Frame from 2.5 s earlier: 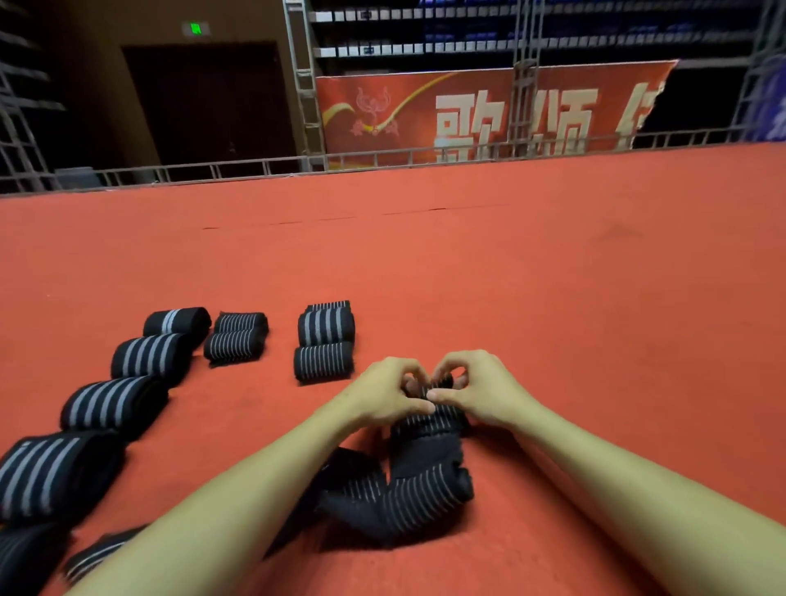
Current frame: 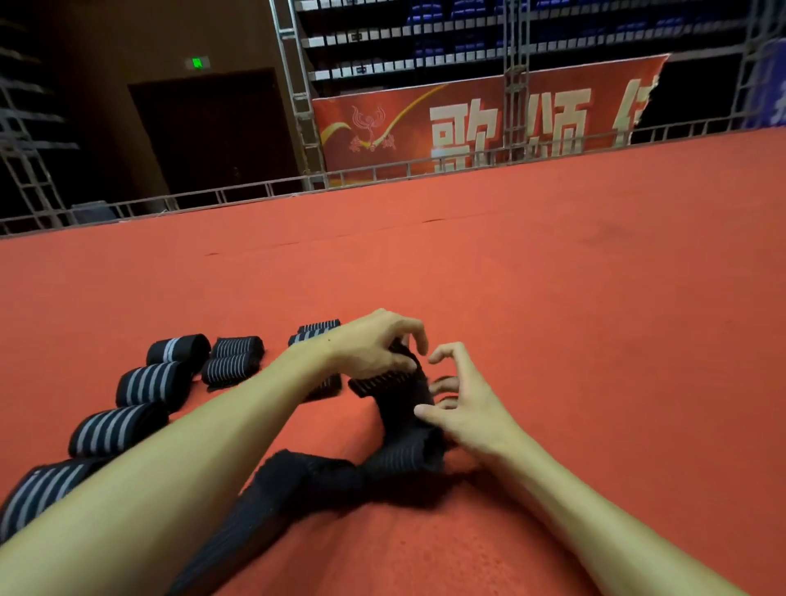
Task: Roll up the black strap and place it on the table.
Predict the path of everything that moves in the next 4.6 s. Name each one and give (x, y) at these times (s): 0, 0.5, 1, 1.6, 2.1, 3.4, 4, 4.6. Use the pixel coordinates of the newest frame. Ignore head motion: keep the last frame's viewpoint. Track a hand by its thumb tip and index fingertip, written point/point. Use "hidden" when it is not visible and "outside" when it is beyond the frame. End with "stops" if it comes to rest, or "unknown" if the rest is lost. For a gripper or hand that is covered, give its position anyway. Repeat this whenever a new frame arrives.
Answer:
black strap with thin white stripes: (399, 430) (389, 394) (407, 400) (382, 412) (362, 401) (347, 386) (381, 395) (389, 400)
right hand: (415, 409)/(427, 367) (429, 347)/(411, 312) (409, 305)/(410, 271) (390, 341)/(394, 305) (398, 340)/(419, 312) (393, 274)/(395, 237) (399, 288)/(386, 266) (433, 263)/(416, 234)

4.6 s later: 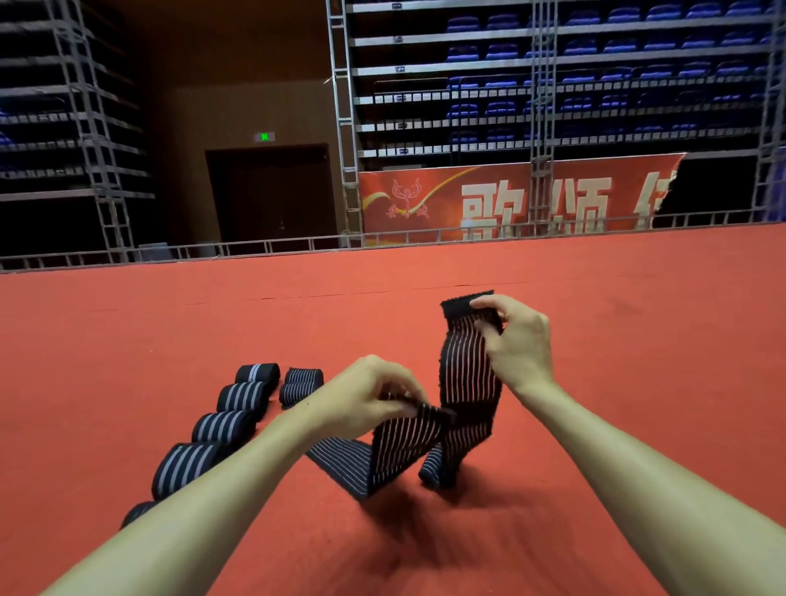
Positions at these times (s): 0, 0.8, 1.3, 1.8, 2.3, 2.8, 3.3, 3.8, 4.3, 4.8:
black strap with thin white stripes: (448, 406) (442, 358) (463, 346) (488, 345) (503, 348) (499, 356) (494, 349) (478, 354) (475, 361) (467, 383)
left hand: (416, 407)/(423, 406) (425, 283)/(426, 272) (435, 237)/(440, 227) (429, 233)/(426, 221) (441, 230)/(441, 217) (447, 220)/(428, 204) (430, 204)/(423, 198) (456, 290)/(428, 210) (464, 428)/(468, 341) (468, 454)/(465, 431)
right hand: (479, 323)/(469, 304) (445, 273)/(441, 269) (468, 225)/(465, 223) (480, 205)/(477, 200) (495, 192)/(494, 191) (492, 210)/(516, 204) (473, 247)/(478, 226) (466, 242)/(463, 202) (475, 242)/(479, 205) (460, 287)/(465, 255)

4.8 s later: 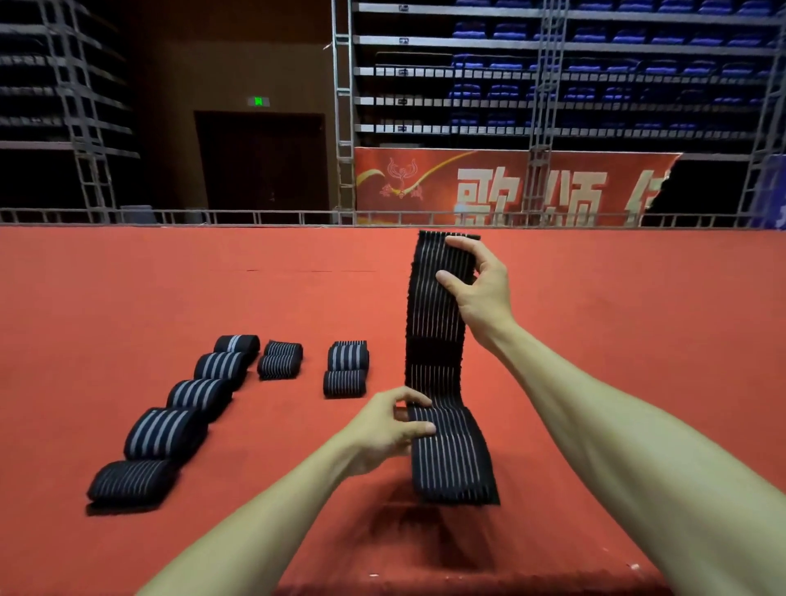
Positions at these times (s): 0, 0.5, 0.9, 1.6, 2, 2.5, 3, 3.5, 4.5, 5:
black strap with thin white stripes: (437, 366) (424, 435) (423, 457) (421, 445) (420, 433) (415, 425) (416, 422) (412, 410) (412, 403) (409, 399)
left hand: (433, 432)/(432, 411) (427, 491)/(423, 463) (395, 387)/(383, 388) (399, 390)/(398, 384) (397, 382)/(397, 384) (397, 382)/(395, 375) (400, 388)/(398, 379) (400, 392)/(395, 382) (396, 371)/(401, 377) (402, 377)/(401, 370)
right hand: (438, 273)/(445, 242) (428, 359)/(425, 329) (416, 409)/(414, 371) (413, 392)/(415, 383) (412, 388)/(412, 380) (411, 383)/(409, 373) (411, 389)/(413, 380) (410, 382)/(411, 369) (410, 385)/(415, 378) (409, 385)/(412, 372)

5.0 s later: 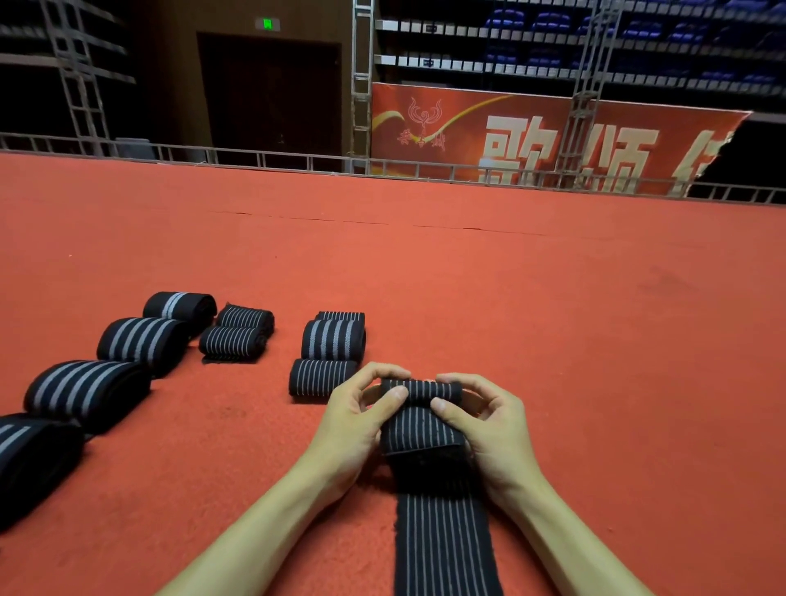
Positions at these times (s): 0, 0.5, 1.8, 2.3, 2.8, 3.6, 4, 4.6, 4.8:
black strap with thin white stripes: (425, 430) (427, 421) (424, 424) (424, 428) (419, 431) (411, 414) (412, 412) (426, 416) (418, 409)
left hand: (416, 390)/(415, 378) (414, 407)/(410, 379) (414, 398)/(414, 376) (421, 384)/(424, 382) (415, 416)/(418, 378) (402, 378)/(402, 380) (406, 400)/(414, 368) (402, 370)/(406, 374) (410, 382)/(408, 371)
right hand: (426, 403)/(434, 381) (429, 400)/(437, 379) (436, 394)/(435, 364) (426, 408)/(432, 385) (420, 396)/(428, 381) (411, 406)/(424, 366) (418, 404)/(425, 353) (422, 405)/(431, 381) (424, 402)/(435, 366)

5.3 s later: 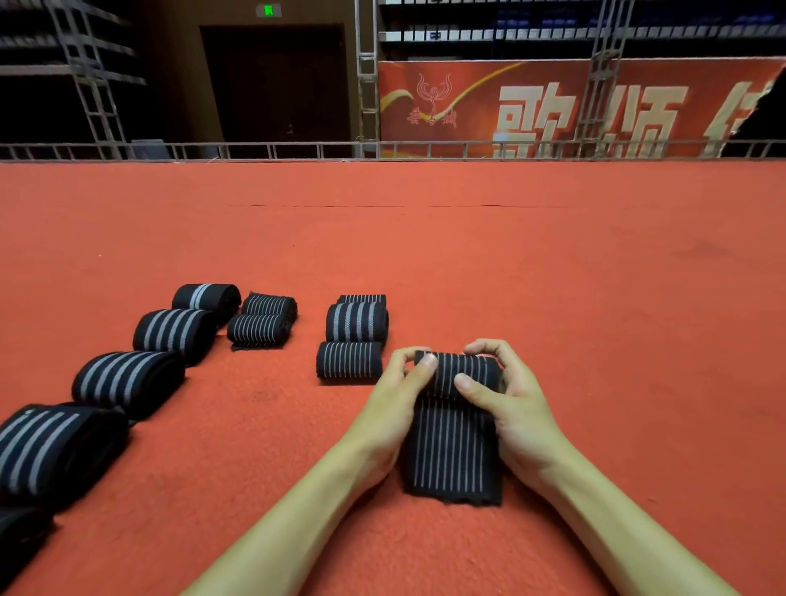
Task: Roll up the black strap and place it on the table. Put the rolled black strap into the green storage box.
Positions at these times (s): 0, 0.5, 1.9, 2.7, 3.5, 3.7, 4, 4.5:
black strap with thin white stripes: (456, 391) (453, 390) (448, 393) (467, 395) (466, 396) (465, 396) (466, 396) (470, 400)
rolled black strap with thin white stripes: (349, 361) (349, 361) (349, 361) (365, 364) (380, 398) (384, 399) (385, 400) (382, 410)
left hand: (444, 355)/(444, 357) (451, 375)/(446, 351) (439, 419)/(415, 396) (369, 379)/(374, 341) (390, 431)/(392, 387) (402, 428)/(405, 389) stops
right hand: (448, 382)/(460, 355) (458, 367)/(463, 349) (440, 402)/(455, 349) (443, 396)/(458, 359) (435, 395)/(449, 357) (435, 395)/(449, 356) (436, 394)/(451, 355) (441, 397)/(455, 356)

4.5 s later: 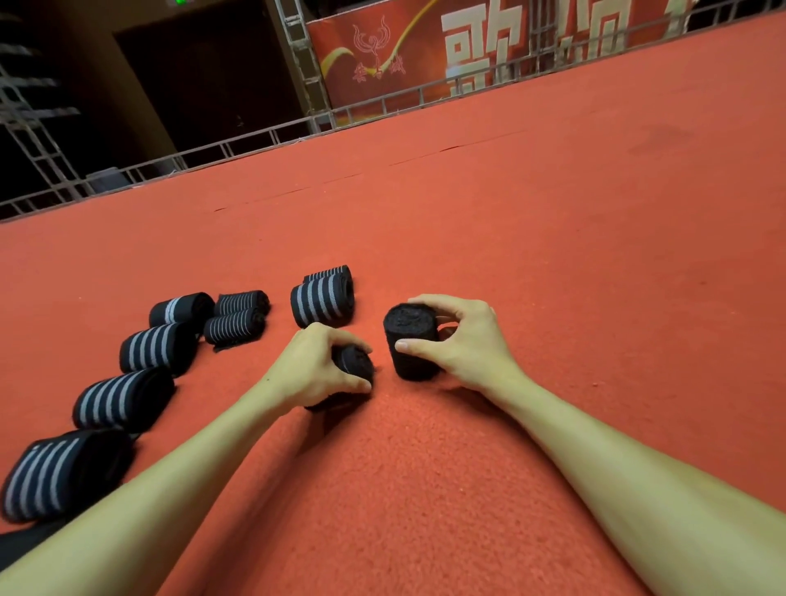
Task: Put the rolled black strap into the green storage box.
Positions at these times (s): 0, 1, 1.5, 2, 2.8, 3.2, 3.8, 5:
black strap with thin white stripes: (413, 340) hidden outside outside outside outside outside outside
rolled black strap with thin white stripes: (349, 370) hidden hidden outside outside outside outside outside

